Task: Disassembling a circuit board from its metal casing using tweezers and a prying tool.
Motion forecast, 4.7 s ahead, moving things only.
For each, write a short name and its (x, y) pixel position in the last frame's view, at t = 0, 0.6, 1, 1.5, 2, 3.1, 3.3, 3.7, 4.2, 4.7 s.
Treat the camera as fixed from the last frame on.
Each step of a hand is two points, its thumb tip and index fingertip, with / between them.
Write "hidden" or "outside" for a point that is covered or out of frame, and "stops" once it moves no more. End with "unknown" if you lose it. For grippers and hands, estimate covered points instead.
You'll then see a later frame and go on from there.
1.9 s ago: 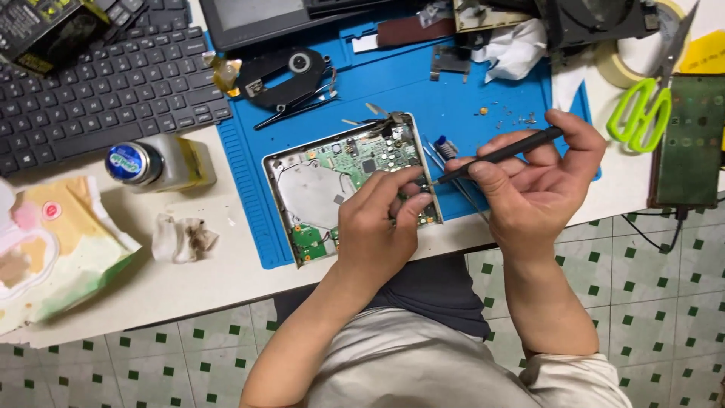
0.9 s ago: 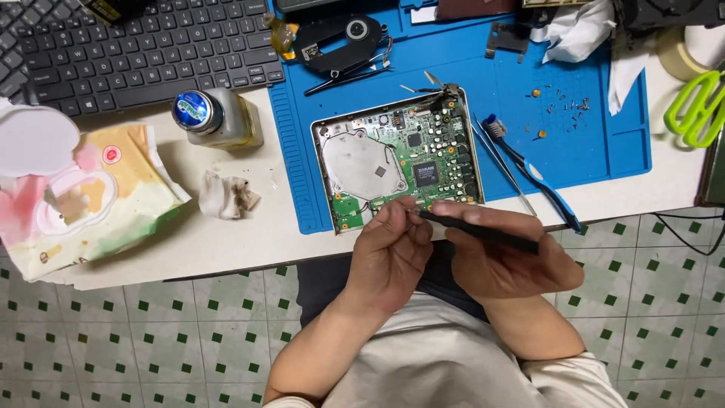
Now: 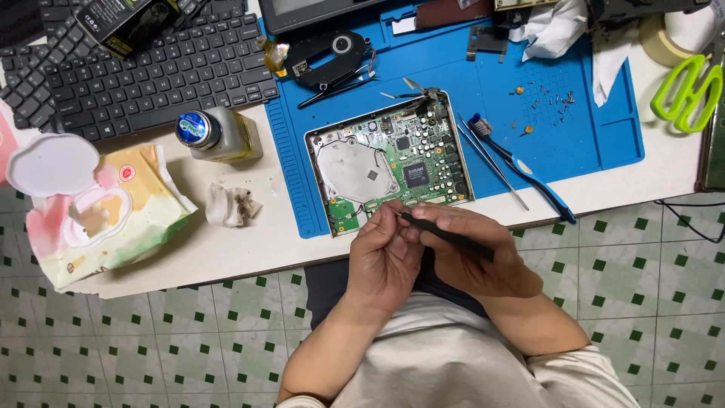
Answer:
black precision screwdriver: (446, 236) (446, 249) (452, 240) (450, 234) (449, 233) (451, 229) (452, 227) (454, 226) (453, 226) (443, 220)
left hand: (386, 209)/(399, 208) (387, 212)/(400, 209) (393, 216)/(402, 214) (389, 217)/(398, 217) (388, 218)/(398, 220) (388, 219)/(400, 223) (388, 219)/(399, 222) (388, 218)/(400, 223) (390, 221)/(402, 228) (386, 222)/(396, 226)
right hand: (423, 227)/(444, 221) (428, 239)/(435, 236) (427, 242)/(439, 230) (429, 233)/(460, 221) (434, 226)/(498, 226) (442, 228)/(521, 223) (441, 227)/(521, 221) (446, 226)/(525, 217) (450, 227)/(514, 213) (429, 227)/(492, 207)

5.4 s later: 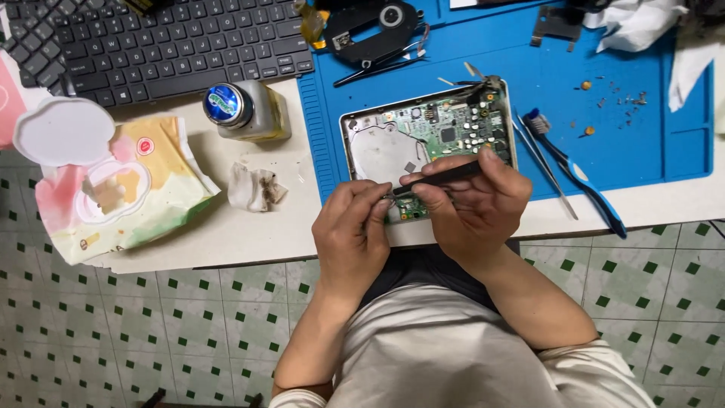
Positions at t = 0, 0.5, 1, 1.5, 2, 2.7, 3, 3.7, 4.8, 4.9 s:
black precision screwdriver: (438, 178) (400, 172) (381, 192) (378, 193) (374, 194) (369, 193) (363, 192) (374, 191) (363, 198) (365, 198)
left hand: (381, 195)/(389, 186) (344, 203)/(344, 193) (377, 223)/(368, 199) (377, 220)/(369, 199) (373, 222)/(369, 200) (370, 220)/(366, 201) stops
right hand: (422, 186)/(488, 151) (389, 183)/(430, 146) (375, 203)/(386, 185) (372, 200)/(381, 190) (369, 198)/(377, 191) (365, 198)/(374, 185) (356, 202)/(367, 179) (373, 197)/(387, 177) (359, 201)/(364, 187) (362, 202)/(369, 188)

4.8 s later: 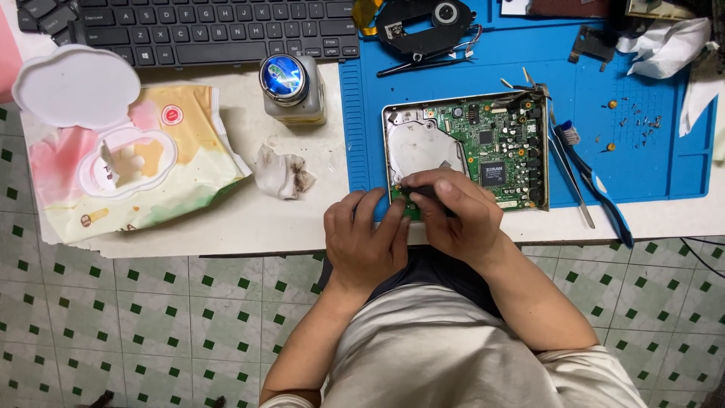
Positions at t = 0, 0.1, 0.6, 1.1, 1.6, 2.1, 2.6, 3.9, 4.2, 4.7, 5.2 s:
black precision screwdriver: (424, 192) (424, 192) (417, 189) (411, 193) (415, 184) (415, 190) (417, 180) (408, 185) (406, 183) (416, 180) (408, 184)
right hand: (412, 195)/(433, 180) (414, 196)/(438, 182) (403, 195)/(425, 180) (399, 195)/(414, 182) (398, 190)/(423, 173) (402, 193)/(427, 178) (400, 195)/(430, 174) (398, 195)/(416, 172) (397, 196)/(414, 171) (401, 190)/(427, 166) (400, 196)/(422, 173)

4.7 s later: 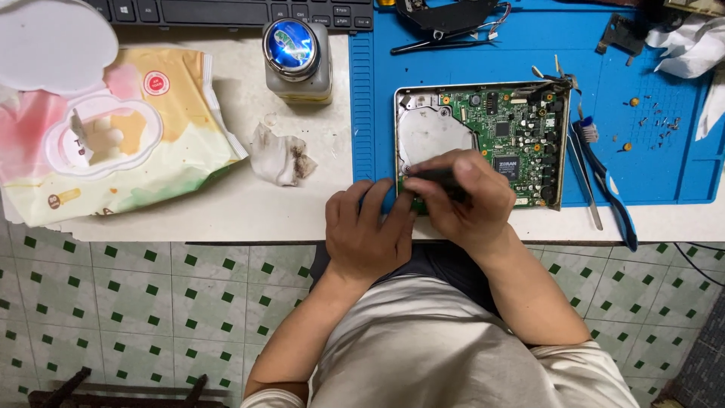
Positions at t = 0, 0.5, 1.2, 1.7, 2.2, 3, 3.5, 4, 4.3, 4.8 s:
right hand: (414, 184)/(452, 161) (414, 191)/(448, 170) (418, 182)/(428, 173) (418, 179)/(450, 171) (417, 183)/(448, 172) (417, 189)/(441, 174) (415, 184)/(449, 173) (418, 180)/(454, 164) (418, 188)/(445, 170) (415, 182)/(451, 169)

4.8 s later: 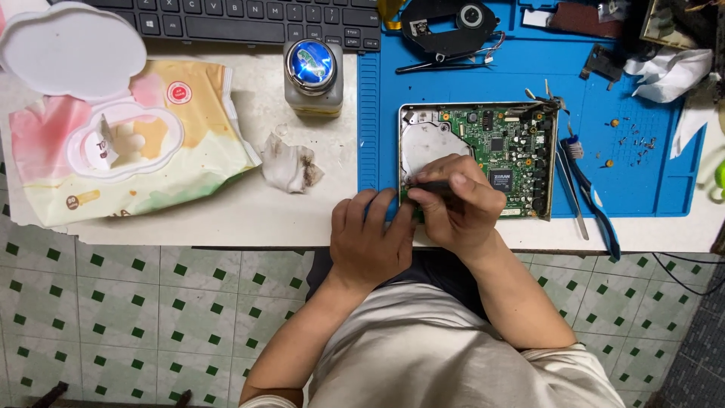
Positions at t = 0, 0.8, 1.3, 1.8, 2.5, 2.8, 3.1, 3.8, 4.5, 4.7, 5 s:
black precision screwdriver: (434, 187) (429, 184) (437, 179) (557, 213) (696, 238) (714, 227) outside outside outside outside (711, 200)
left hand: (407, 220)/(411, 202) (414, 221)/(413, 200) (414, 219)/(416, 199) (421, 221)/(417, 196) (423, 239)/(403, 221) (394, 224)/(379, 212) (396, 217)/(381, 208) (395, 207)/(382, 197) (462, 255)/(477, 242) (616, 217)/(603, 186) (610, 201)/(605, 187)
right hand: (417, 191)/(451, 179) (421, 189)/(440, 173) (418, 186)/(463, 171) (524, 206)/(615, 212) (684, 231)/outside (709, 225)/outside outside (712, 150)/outside outside (719, 194)/outside (700, 206)/outside

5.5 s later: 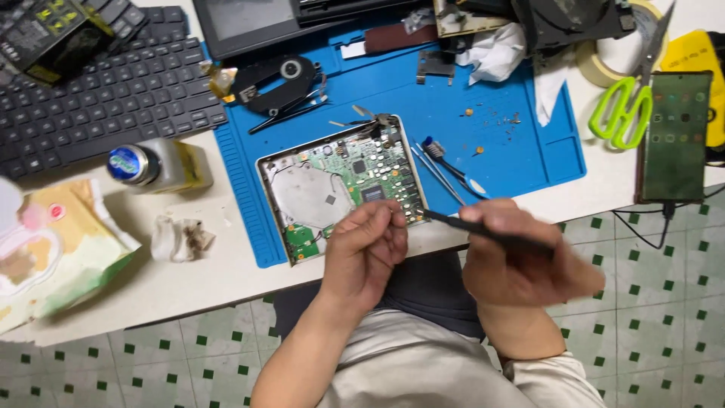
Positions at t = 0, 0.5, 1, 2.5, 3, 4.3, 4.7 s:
black precision screwdriver: (489, 232) (431, 266) (425, 271) (388, 265) (344, 268) (301, 263) (286, 273)
left hand: (387, 213)/(396, 208) (366, 225)/(380, 222) (366, 226)/(380, 221) (352, 252)/(357, 246) (330, 267)/(338, 257) (237, 268)/(245, 265) (237, 268)/(246, 267)
right hand: (482, 231)/(558, 250) (465, 290)/(436, 259) (426, 273)/(434, 266) (382, 264)/(441, 274) (345, 272)/(381, 269) (310, 263)/(315, 259) (293, 273)/(289, 274)

